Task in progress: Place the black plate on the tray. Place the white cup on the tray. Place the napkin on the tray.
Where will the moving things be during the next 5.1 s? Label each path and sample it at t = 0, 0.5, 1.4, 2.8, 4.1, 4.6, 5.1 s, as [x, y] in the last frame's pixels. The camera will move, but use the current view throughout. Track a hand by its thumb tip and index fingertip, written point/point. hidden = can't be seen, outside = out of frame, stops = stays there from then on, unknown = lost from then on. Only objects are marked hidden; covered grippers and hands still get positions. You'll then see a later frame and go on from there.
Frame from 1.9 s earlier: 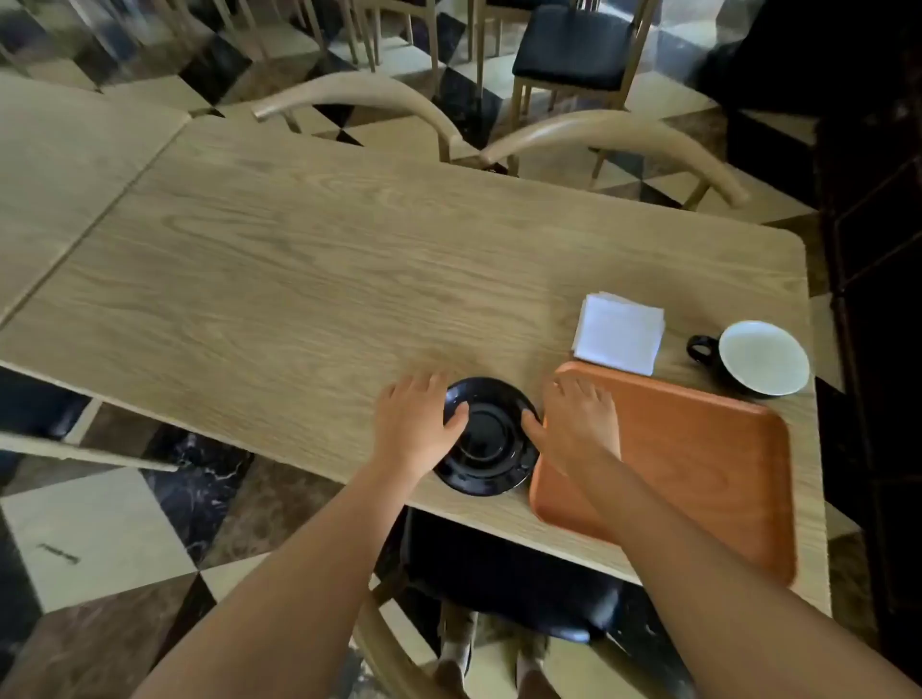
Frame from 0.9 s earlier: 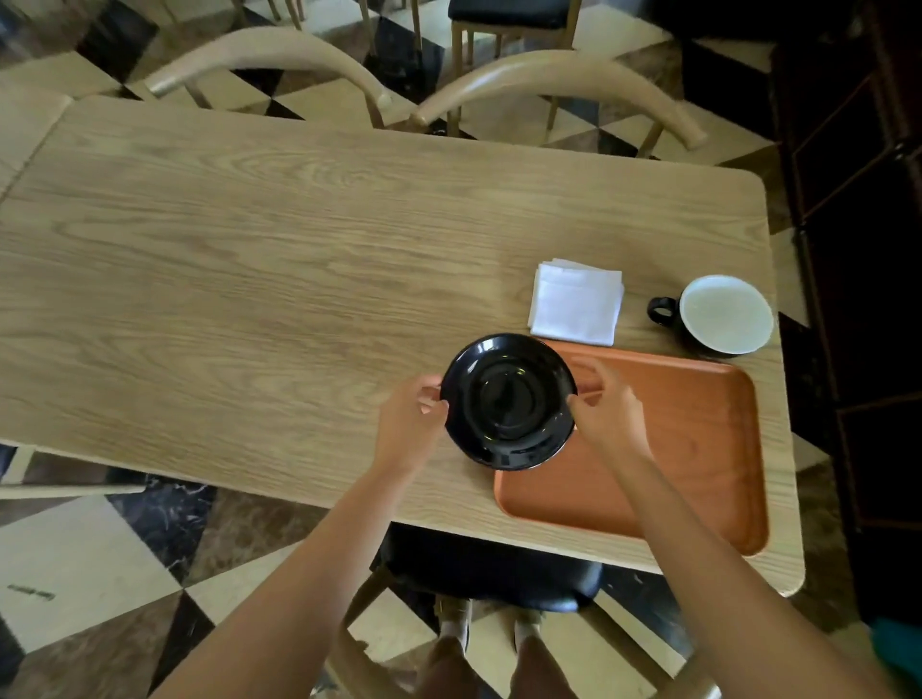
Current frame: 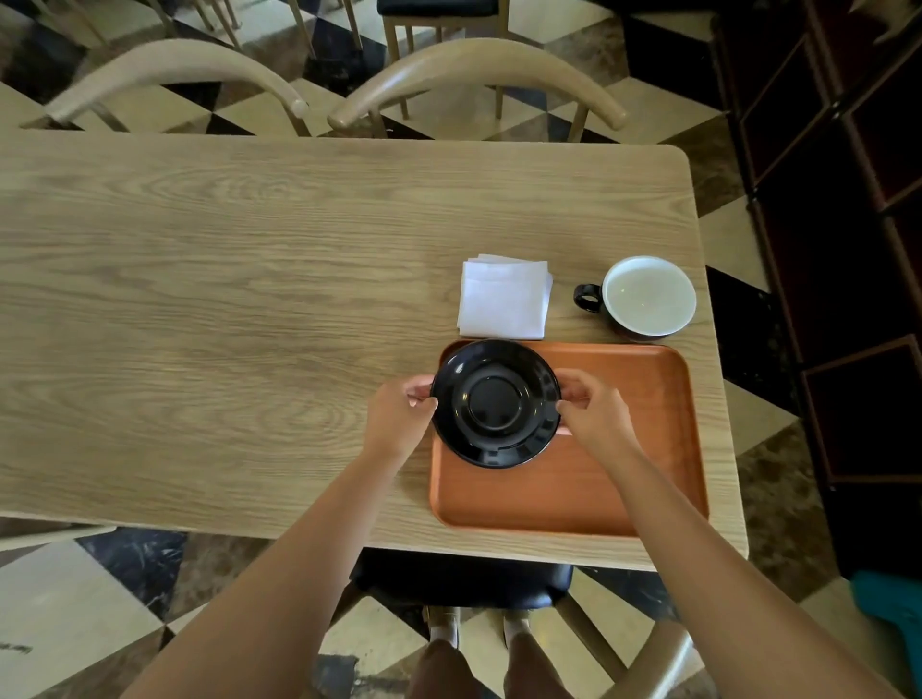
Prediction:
white cup with black exterior: [647, 298] [647, 298] [648, 297] [653, 366] stops
folded white napkin: [504, 297] [504, 297] [504, 297] [504, 297] [503, 297] [523, 274] [604, 381]
left hand: [431, 400]/[443, 379] [458, 354]/[458, 341] [624, 333]/[607, 307] [609, 415]/[616, 366] [472, 283]/[469, 289] [499, 266]/[505, 271] [550, 373]/[542, 350]
right hand: [558, 403]/[545, 376] [593, 379]/[582, 362] [671, 352]/[678, 330] [683, 420]/[681, 385] [531, 319]/[513, 287] [548, 275]/[548, 243] [648, 374]/[669, 351]

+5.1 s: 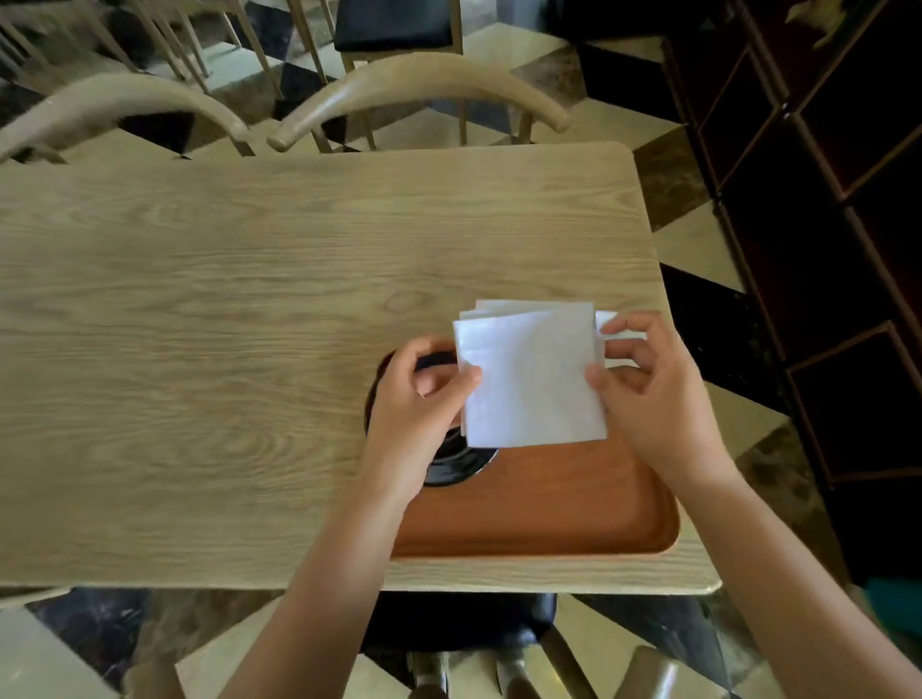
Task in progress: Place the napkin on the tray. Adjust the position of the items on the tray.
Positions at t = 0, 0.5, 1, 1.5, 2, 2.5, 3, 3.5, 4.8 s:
black saucer plate: [439, 418] [439, 418] [439, 418] [439, 418] [439, 416] [437, 444] [437, 446] [431, 442] [431, 442]
white cup with black exterior: [611, 326] [611, 326] [611, 326] [611, 326] [611, 326] [611, 326] [611, 326] [604, 360] [572, 376]
folded white napkin: [530, 375] [584, 493] [591, 493] [588, 493] [597, 497] stops
left hand: [475, 371]/[465, 346] [549, 526]/[547, 487] [556, 541]/[560, 498] [559, 538]/[565, 486] [431, 519]/[423, 465] [423, 558]/[418, 502] [448, 541]/[438, 480] [568, 405]/[576, 358] [562, 471]/[559, 420]
right hand: [587, 365]/[600, 334] [633, 510]/[610, 470] [648, 528]/[625, 492] [609, 537]/[605, 487] [501, 510]/[492, 463] [497, 533]/[488, 490] [505, 523]/[495, 476] [634, 428]/[639, 386] [624, 465]/[635, 410]

